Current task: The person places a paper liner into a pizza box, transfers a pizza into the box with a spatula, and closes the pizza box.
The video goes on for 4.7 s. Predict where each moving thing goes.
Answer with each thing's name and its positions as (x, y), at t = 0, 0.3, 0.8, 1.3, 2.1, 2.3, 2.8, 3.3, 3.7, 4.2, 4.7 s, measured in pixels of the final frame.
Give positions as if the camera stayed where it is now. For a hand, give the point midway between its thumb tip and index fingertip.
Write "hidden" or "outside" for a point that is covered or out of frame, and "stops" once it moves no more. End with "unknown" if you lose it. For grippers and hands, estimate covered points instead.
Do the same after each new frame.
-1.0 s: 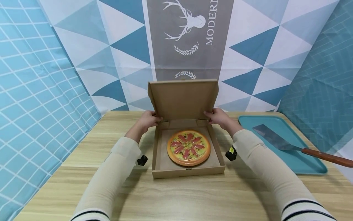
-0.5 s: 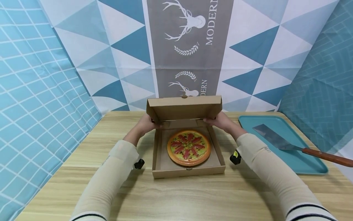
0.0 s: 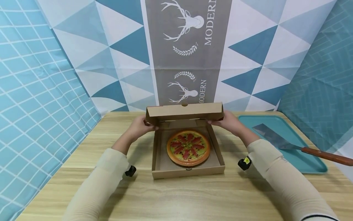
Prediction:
left hand: (153, 125) (153, 126) (156, 119) (154, 116) (148, 112) (149, 118) (154, 137) (154, 145) (155, 146) (155, 148) (155, 149)
right hand: (207, 116) (208, 118) (207, 114) (209, 114) (218, 113) (219, 117) (215, 134) (213, 144) stops

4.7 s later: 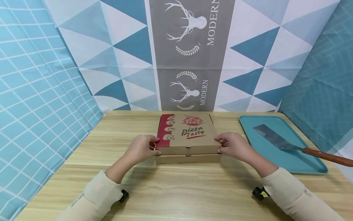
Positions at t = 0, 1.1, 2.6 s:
left hand: (157, 147) (170, 152) (169, 157)
right hand: (214, 144) (203, 147) (205, 154)

